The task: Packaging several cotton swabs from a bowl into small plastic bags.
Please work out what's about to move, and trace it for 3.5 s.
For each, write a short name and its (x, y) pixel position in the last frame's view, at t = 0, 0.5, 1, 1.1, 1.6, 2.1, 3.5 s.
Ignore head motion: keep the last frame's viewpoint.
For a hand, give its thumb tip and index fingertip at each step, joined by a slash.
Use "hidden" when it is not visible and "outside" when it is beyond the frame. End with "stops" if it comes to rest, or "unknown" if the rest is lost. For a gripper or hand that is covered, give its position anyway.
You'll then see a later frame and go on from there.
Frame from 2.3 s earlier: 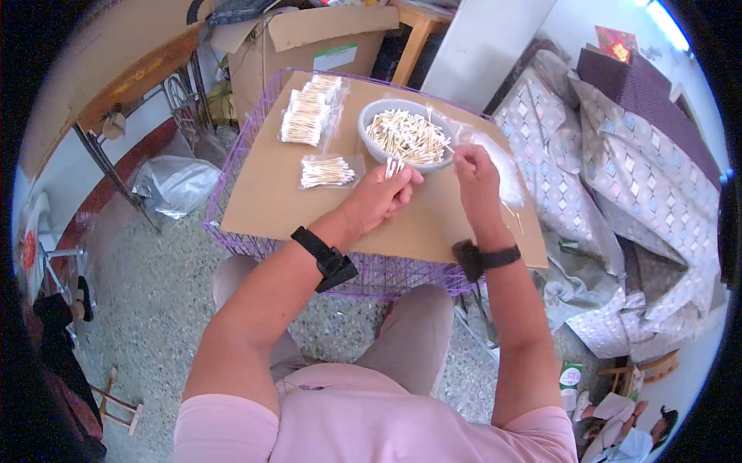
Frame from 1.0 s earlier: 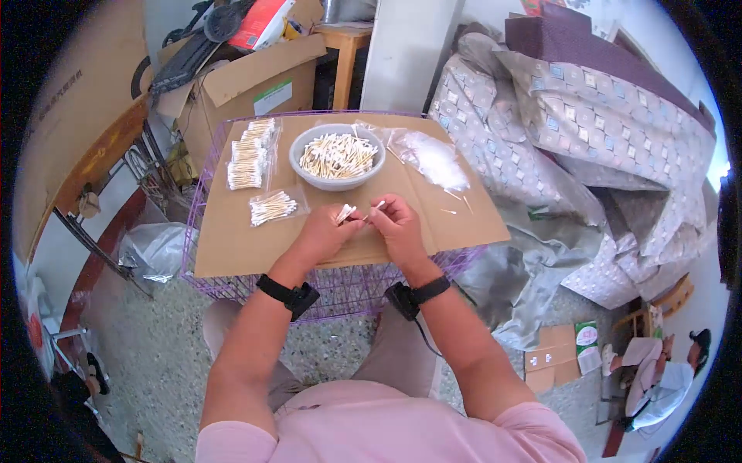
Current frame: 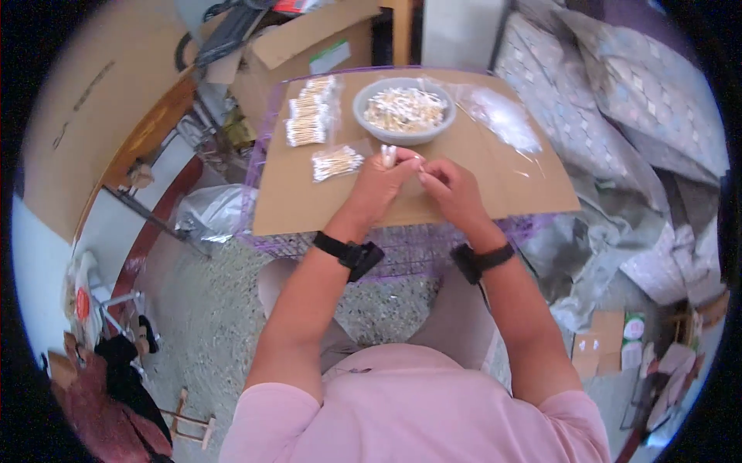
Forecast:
bunch of cotton swabs: (388, 156) (395, 158) (403, 158) (407, 160) (399, 166) (425, 272) (409, 287)
left hand: (420, 159)/(421, 160) (422, 158)/(425, 161) (424, 160)/(431, 165) (426, 162)/(434, 167) (408, 152)/(422, 165) (439, 276)/(446, 288) (421, 303)/(427, 302)
right hand: (427, 177)/(429, 173) (435, 180)/(440, 178) (428, 180)/(431, 178) (426, 182)/(429, 180) (447, 165)/(445, 155) (433, 247)/(394, 245) (419, 286)/(415, 280)

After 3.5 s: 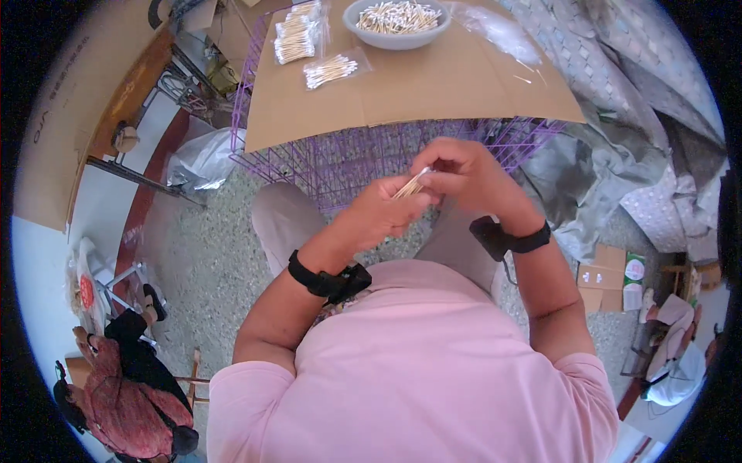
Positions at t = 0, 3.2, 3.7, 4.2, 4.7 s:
bunch of cotton swabs: (412, 184) hidden hidden hidden outside

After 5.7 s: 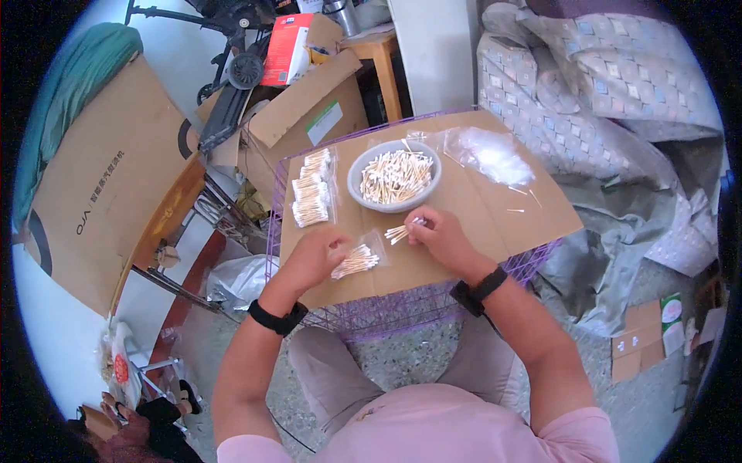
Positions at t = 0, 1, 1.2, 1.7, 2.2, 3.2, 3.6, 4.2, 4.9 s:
small plastic bag of cotton swabs: (358, 257) (363, 258) (366, 257) (374, 249) (382, 252) (384, 243) stops
left hand: (346, 258)/(348, 243) (373, 237)/(375, 234) (374, 232)/(376, 228) (381, 221)/(379, 218) (395, 222)/(393, 221) (391, 213)/(388, 211) (398, 216)/(396, 213) stops

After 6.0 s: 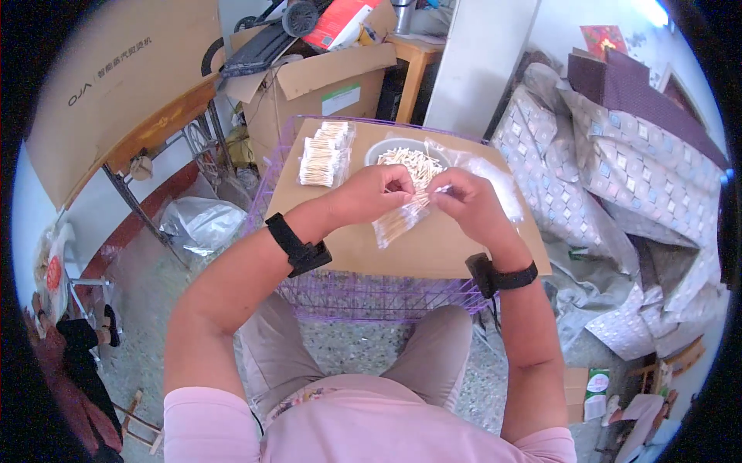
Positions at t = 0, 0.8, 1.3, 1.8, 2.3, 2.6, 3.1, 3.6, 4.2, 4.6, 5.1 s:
small plastic bag of cotton swabs: (399, 220) (388, 222) (384, 219) (377, 207) (376, 207) (371, 217) (368, 213) (355, 214) (351, 212) (343, 220) (350, 220)
left hand: (410, 200)/(408, 197) (402, 199)/(400, 197) (391, 197)/(390, 194) (366, 206)/(366, 201) (363, 211)/(364, 205) (357, 212)/(359, 199) (354, 208)/(357, 206) (342, 199)/(346, 200) (336, 196)/(341, 196) (346, 199)/(345, 202) (344, 208)/(344, 201)
right hand: (435, 198)/(436, 192) (418, 207)/(415, 197) (412, 208)/(407, 200) (402, 215)/(399, 204) (386, 207)/(387, 203) (385, 206)/(384, 205) (388, 204)/(384, 199) (373, 237)/(376, 200) (385, 229)/(384, 203) (403, 231)/(398, 225) (417, 233)/(420, 232)

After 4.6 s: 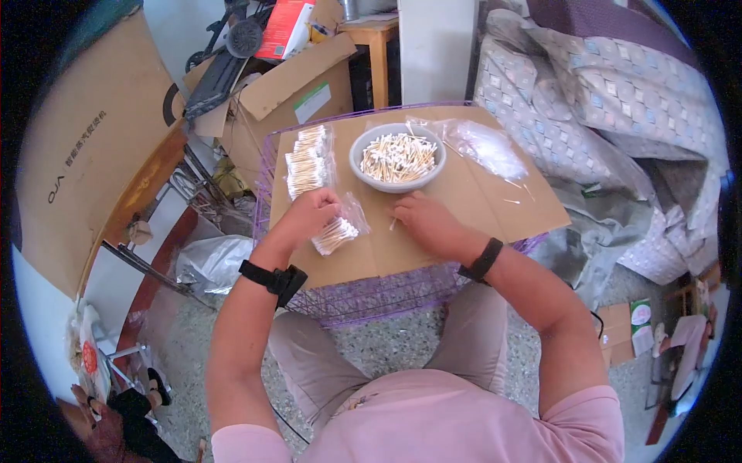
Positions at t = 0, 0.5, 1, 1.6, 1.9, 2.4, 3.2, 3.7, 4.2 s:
grey bowl of cotton swabs: (397, 157) (397, 157) (397, 157) (397, 157) (397, 157) (397, 157) (400, 172) (401, 172) (394, 173)
small plastic bag of cotton swabs: (340, 230) (348, 228) (350, 226) (344, 230) (346, 230) (325, 225) (310, 220) stops
single cotton swab: (393, 223) (405, 221) (383, 213) (362, 224) hidden hidden hidden hidden hidden
left hand: (337, 207)/(337, 210) (338, 216)/(337, 209) (336, 244)/(331, 228) (336, 246)/(332, 231) (336, 244)/(332, 230) (320, 242)/(313, 229) (366, 212)/(364, 207) (380, 204)/(384, 185) (363, 210)/(358, 192)
right hand: (404, 222)/(398, 217) (419, 219)/(423, 217) (398, 213)/(400, 214) (372, 222)/(374, 218) (364, 218)/(364, 213) (383, 204)/(378, 197) (418, 205)/(414, 199) (434, 158)/(430, 156) (426, 159)/(425, 160)

